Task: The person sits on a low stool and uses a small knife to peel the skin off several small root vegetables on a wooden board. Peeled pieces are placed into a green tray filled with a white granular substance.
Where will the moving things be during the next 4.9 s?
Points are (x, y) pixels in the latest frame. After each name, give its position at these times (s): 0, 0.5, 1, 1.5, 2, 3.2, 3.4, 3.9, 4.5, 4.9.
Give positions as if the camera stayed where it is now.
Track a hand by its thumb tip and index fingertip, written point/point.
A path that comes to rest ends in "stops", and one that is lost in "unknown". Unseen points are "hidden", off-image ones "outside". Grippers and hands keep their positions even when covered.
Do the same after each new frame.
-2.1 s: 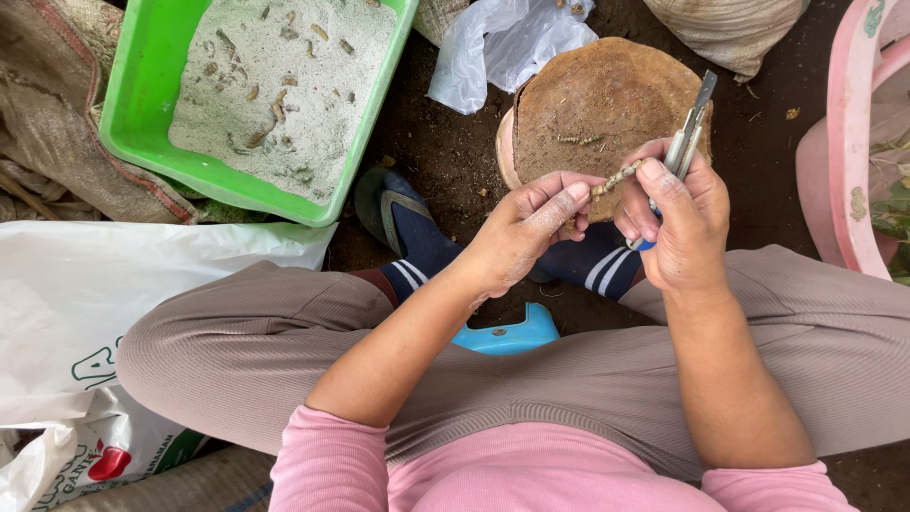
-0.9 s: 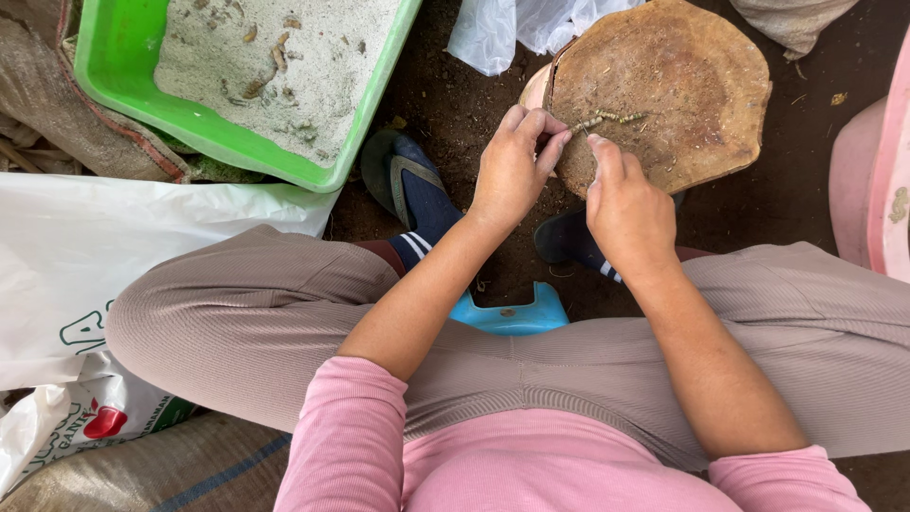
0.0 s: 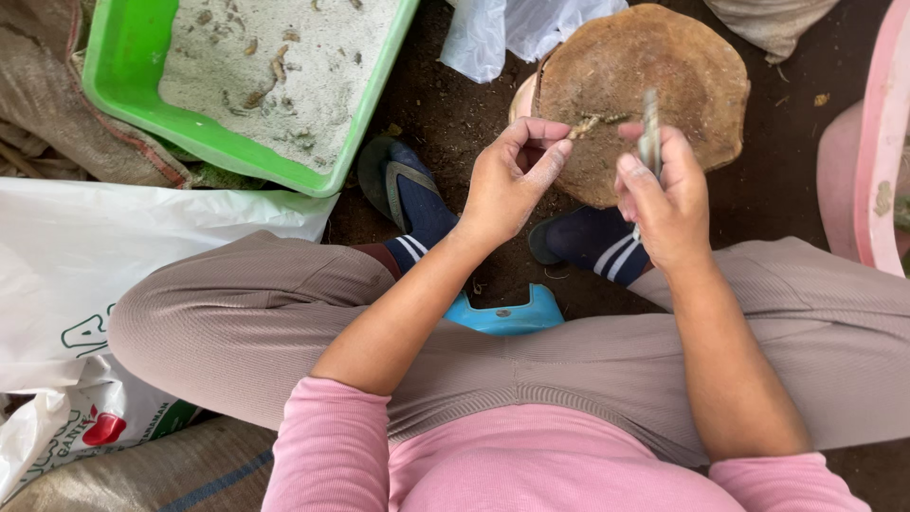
utility knife with blue end: (650, 139) (675, 152) (679, 156) (680, 155) (692, 154) (700, 164) (666, 152) (585, 174) (577, 171) (576, 172)
slender knobby tan root: (580, 129) (623, 149) (622, 147) (631, 154) (634, 155) (610, 161) (600, 148) (561, 132) (551, 139) (552, 137)
left hand: (566, 147)/(565, 134) (605, 173)/(608, 157) (600, 166)/(612, 157) (606, 177)/(620, 155) (616, 183)/(614, 158) (615, 182)/(605, 138) (590, 164)/(582, 131) (551, 143)/(537, 126) (550, 149)/(536, 130) (545, 149)/(535, 133)
right hand: (627, 161)/(623, 135) (632, 162)/(637, 152) (635, 163)/(638, 155) (644, 163)/(645, 154) (652, 161)/(651, 152) (656, 172)/(653, 161) (648, 165)/(665, 137) (583, 189)/(584, 151) (577, 191)/(576, 151) (578, 192)/(575, 150)

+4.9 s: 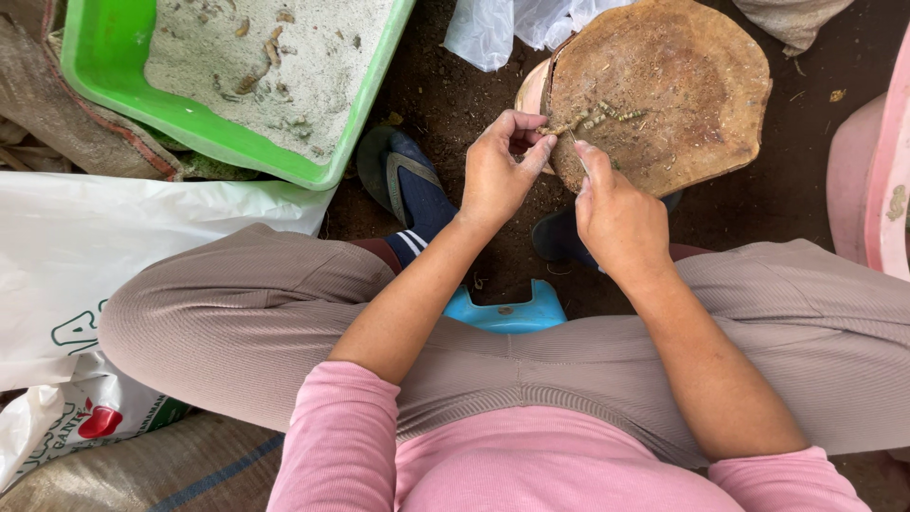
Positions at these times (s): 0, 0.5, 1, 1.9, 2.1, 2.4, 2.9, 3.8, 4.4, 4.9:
utility knife with blue end: (583, 166) (642, 157) (672, 184) (704, 193) (687, 186) (660, 194) (632, 184) hidden hidden hidden
slender knobby tan root: (559, 129) (579, 126) (616, 165) (623, 164) (620, 162) (615, 155) (630, 169) (597, 130) (639, 163) (643, 175)
left hand: (551, 142)/(541, 124) (561, 140)/(559, 124) (604, 176)/(612, 151) (611, 179)/(621, 145) (606, 172)/(614, 150) (613, 179)/(607, 158) (617, 192)/(615, 166) (583, 152)/(582, 126) (613, 190)/(613, 168) (624, 202)/(618, 178)
right hand: (585, 187)/(583, 144) (627, 169)/(626, 136) (630, 174)/(639, 165) (638, 184)/(652, 174) (658, 180)/(655, 161) (653, 202)/(657, 131) (645, 194)/(643, 150) (652, 197)/(631, 136) (649, 196)/(650, 158) (652, 191)/(650, 172)

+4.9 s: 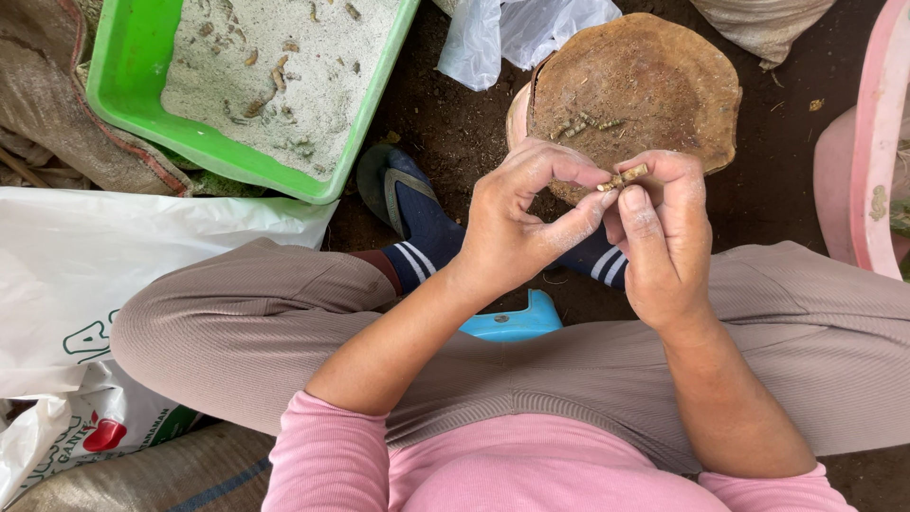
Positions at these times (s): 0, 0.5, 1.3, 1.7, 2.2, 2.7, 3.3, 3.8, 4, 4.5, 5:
utility knife with blue end: hidden hidden (660, 141) (666, 136) (672, 143) (582, 68) (587, 118) outside (787, 414) hidden hidden
slender knobby tan root: (621, 178) (546, 192) hidden hidden hidden (506, 119) hidden hidden hidden hidden hidden
left hand: (604, 204)/(597, 181) (535, 146)/(551, 158) (593, 118)/(582, 98) (580, 62)/(559, 65) (584, 81)/(560, 87) (506, 80)/(518, 94) outside/(249, 3) outside outside outside outside
right hand: (631, 193)/(629, 176) (579, 196)/(584, 162) (628, 127)/(635, 119) (633, 114)/(638, 107) (641, 113)/(643, 104) (552, 71)/(570, 63) (531, 106)/(534, 56) outside (871, 401)/(865, 401) (812, 301)/(844, 327) (801, 304)/(838, 331)

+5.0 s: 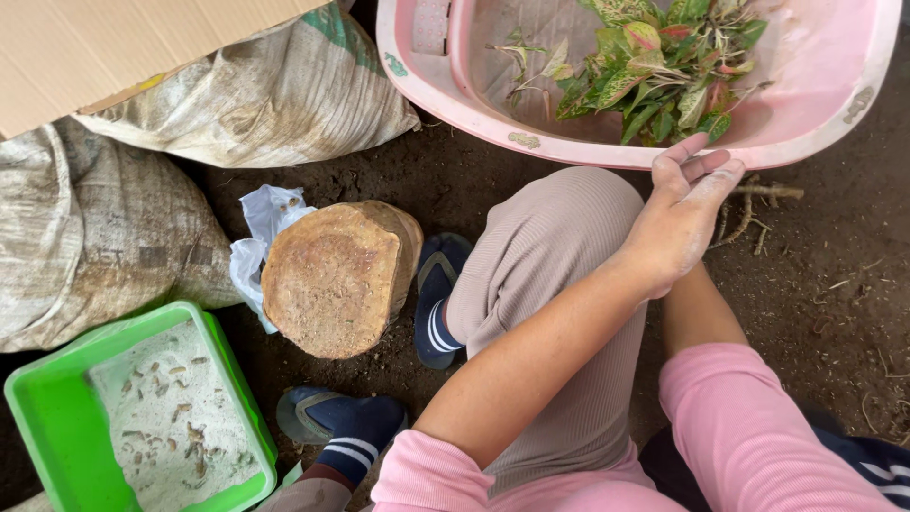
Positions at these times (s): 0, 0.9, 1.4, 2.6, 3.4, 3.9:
bunch of thin brown roots: (739, 209) (807, 176) (379, 375) (312, 398) (275, 424) (275, 424)
long thick brown root: hidden hidden (325, 244) (296, 333) (306, 373) (240, 379)
left hand: (732, 164)/(696, 140) (562, 192)/(582, 143) (210, 379)/(230, 337) (264, 323)/(284, 307) (295, 351)/(340, 355) (181, 396)/(215, 370)
right hand: (641, 181)/(689, 166) (780, 180)/(805, 155) (417, 397)/(370, 348) (354, 429)/(317, 398) (261, 322)/(252, 317) (288, 333)/(272, 343)

